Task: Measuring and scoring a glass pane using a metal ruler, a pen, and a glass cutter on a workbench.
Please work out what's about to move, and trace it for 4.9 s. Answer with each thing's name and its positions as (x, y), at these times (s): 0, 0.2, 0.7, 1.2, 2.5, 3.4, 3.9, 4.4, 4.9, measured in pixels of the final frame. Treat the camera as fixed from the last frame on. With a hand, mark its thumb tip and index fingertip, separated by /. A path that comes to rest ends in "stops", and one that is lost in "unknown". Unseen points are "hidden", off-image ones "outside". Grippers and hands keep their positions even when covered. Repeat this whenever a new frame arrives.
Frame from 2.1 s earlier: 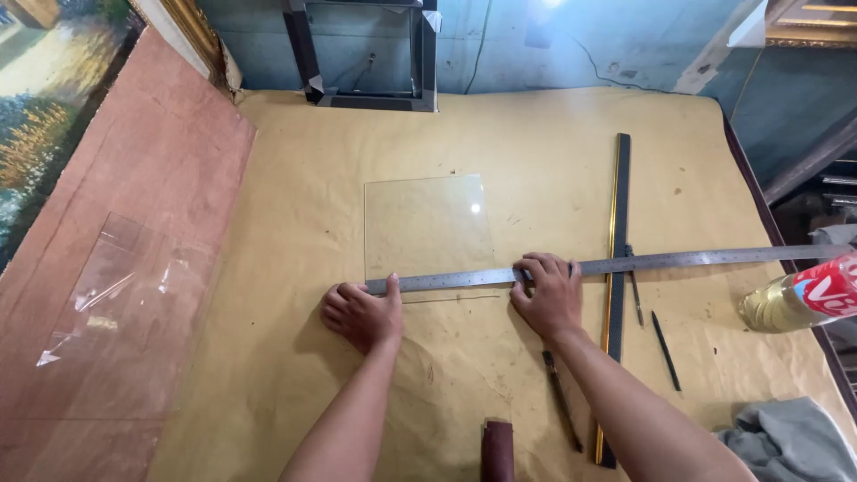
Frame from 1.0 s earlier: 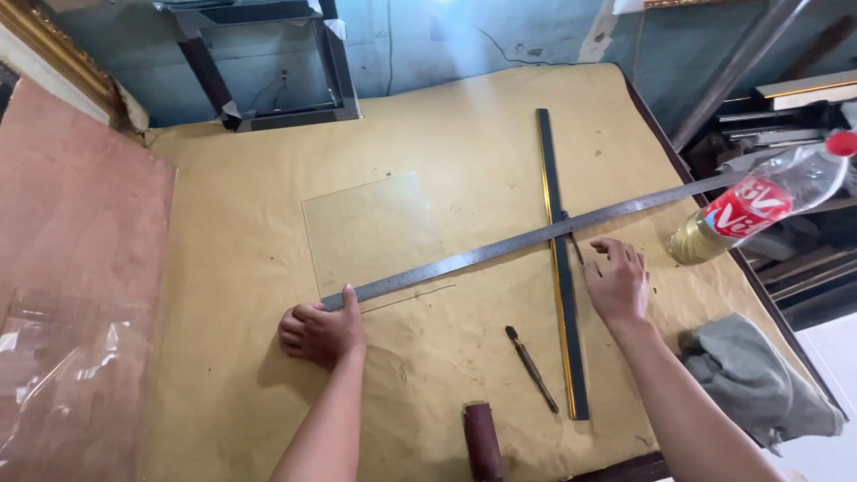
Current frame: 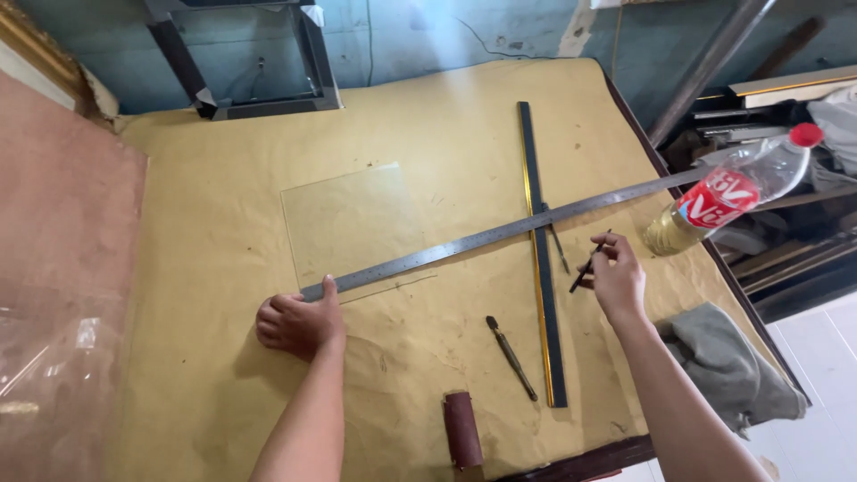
black pen: (589, 262) (551, 212) (433, 222) (425, 227) (419, 233) (424, 228) (444, 199) (436, 210) (418, 213)
right hand: (598, 258)/(594, 238) (552, 221)/(559, 192) (414, 212)/(411, 201) (408, 220)/(406, 241) (400, 230)/(402, 247) (405, 220)/(401, 229) (424, 201)/(424, 193) (426, 221)/(427, 226) (401, 222)/(398, 225)

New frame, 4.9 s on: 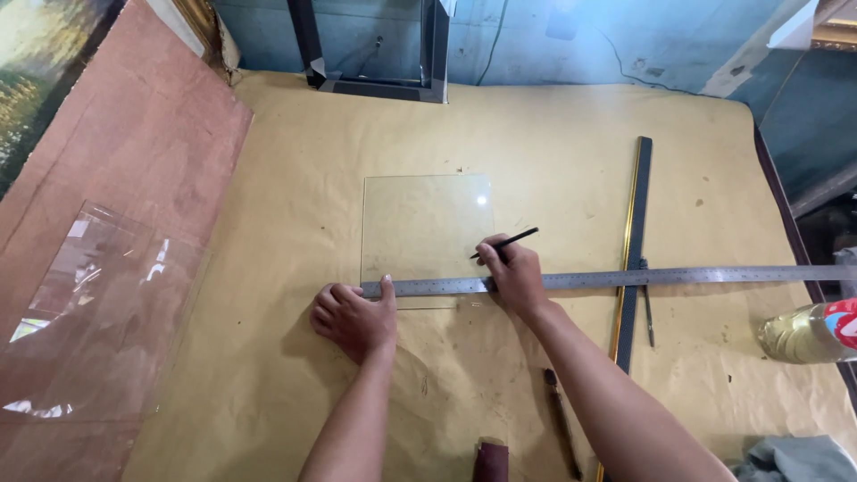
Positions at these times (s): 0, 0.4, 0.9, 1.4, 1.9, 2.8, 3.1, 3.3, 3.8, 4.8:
black pen: (505, 242) (490, 251) (494, 252) (490, 254) (490, 256) (490, 256) (498, 252) (503, 254) (495, 258) (544, 246)
right hand: (481, 243)/(478, 246) (472, 257)/(469, 262) (476, 256)/(473, 260) (473, 259)/(471, 264) (472, 262)/(471, 265) (474, 261)/(472, 265) (481, 255)/(474, 261) (483, 246)/(480, 257) (475, 252)/(474, 261) (524, 233)/(519, 245)

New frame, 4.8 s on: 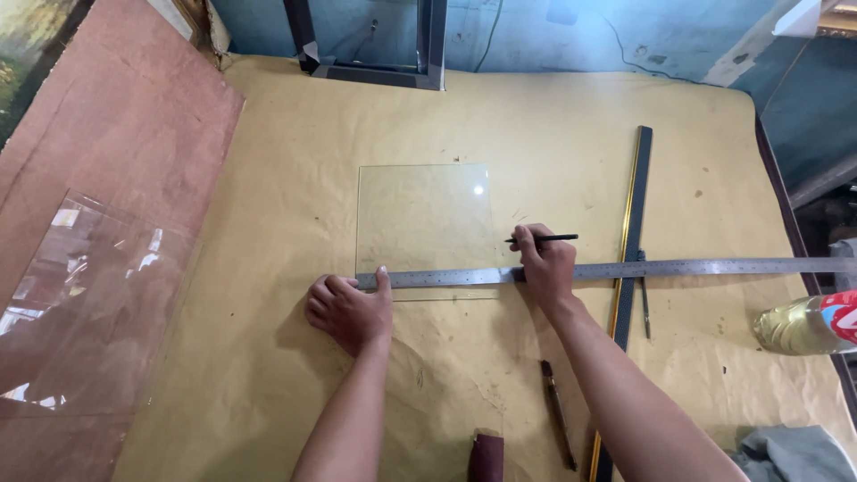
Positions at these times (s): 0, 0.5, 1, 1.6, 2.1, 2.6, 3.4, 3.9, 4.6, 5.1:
long metal ruler: (609, 270) (613, 269) (611, 271) (606, 271) (607, 270) (608, 270) (608, 271) (608, 270) (608, 239) (610, 209)
black pen: (541, 238) (536, 248) (541, 241) (492, 246) (489, 251) (489, 253) (490, 251) (545, 235) (568, 240) (566, 210)
left hand: (379, 278)/(351, 288) (380, 279)/(351, 287) (379, 278)/(350, 288) (379, 278)/(351, 288) (379, 278)/(352, 287) (379, 279)/(351, 288) (380, 278)/(352, 287) (379, 277)/(352, 286) (426, 272)/(405, 261) (445, 257)/(425, 226)
right hand: (521, 225)/(516, 237) (516, 239)/(516, 252) (522, 231)/(520, 248) (468, 243)/(468, 257) (466, 248)/(468, 258) (468, 247)/(470, 257) (468, 247)/(476, 263) (531, 215)/(515, 210) (545, 240)/(542, 222) (542, 215)/(540, 196)

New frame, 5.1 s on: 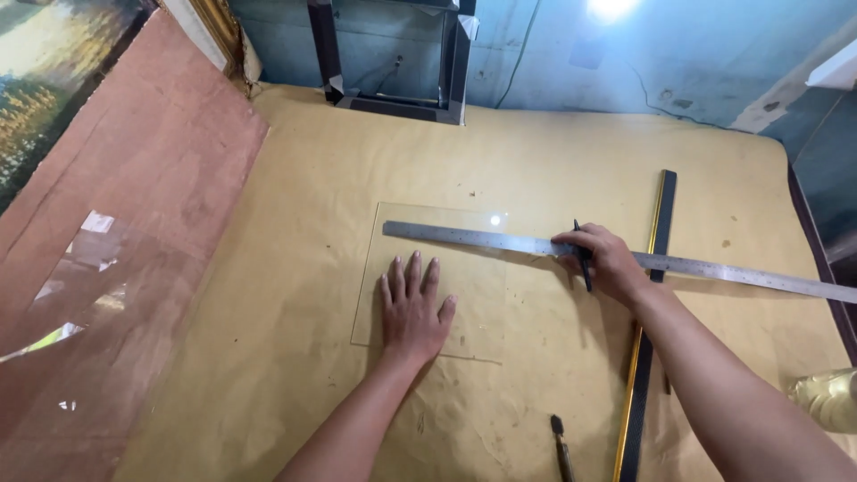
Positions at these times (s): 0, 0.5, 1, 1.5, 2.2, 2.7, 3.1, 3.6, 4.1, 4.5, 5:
long metal ruler: (629, 258) (616, 263) (613, 263) (612, 264) (611, 265) (611, 266) (610, 265) (612, 265) (611, 263) (614, 247) (714, 225)
black pen: (583, 256) (569, 262) (564, 241) (502, 214) (494, 219) (493, 219) (493, 221) (495, 220) (609, 249) (609, 246) (726, 262)
left hand: (453, 298)/(435, 263) (412, 244)/(375, 228) (402, 235)/(364, 236) (402, 237)/(363, 233) (404, 237)/(364, 234) (408, 236)/(363, 234) (406, 235)/(363, 233) (405, 235)/(364, 234) (404, 230)/(361, 224) (429, 276)/(412, 245) (449, 322)/(428, 271)
right hand: (557, 259)/(555, 239) (548, 261)/(543, 246) (551, 243)/(542, 215) (483, 215)/(475, 219) (477, 218)/(475, 227) (475, 220)/(474, 228) (473, 219)/(474, 229) (478, 219)/(475, 230) (582, 266)/(589, 242) (590, 258)/(585, 239) (693, 275)/(681, 242)

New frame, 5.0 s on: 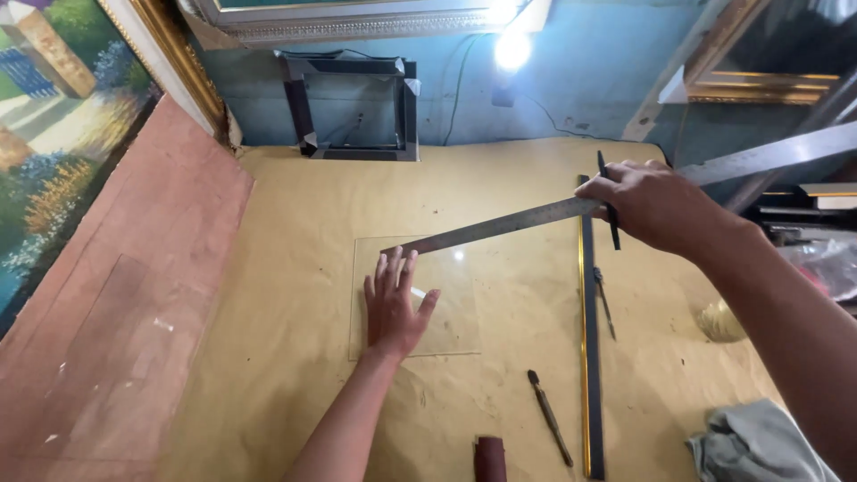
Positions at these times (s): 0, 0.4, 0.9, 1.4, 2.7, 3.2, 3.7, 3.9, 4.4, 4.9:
long metal ruler: (616, 198) (726, 296) (651, 347) (634, 333) (661, 330) stops
black pen: (609, 201) (730, 293) (682, 349) (660, 331) (647, 366) stops
black and gold frame strip: (589, 319) (589, 319) (589, 319) (589, 319) (450, 323) (434, 313) stops
left hand: (436, 289)/(414, 254) (536, 346)/(525, 302) (610, 386)/(616, 339) (628, 393)/(628, 348) (428, 367)/(423, 340) (427, 313)/(425, 289) (440, 295)/(433, 259) stops
right hand: (592, 213)/(580, 194) (716, 291)/(717, 268) (677, 340)/(680, 333) (672, 343)/(653, 334) (439, 380)/(453, 371) (430, 373)/(447, 358) (431, 376)/(449, 347) (438, 385)/(449, 344) stops

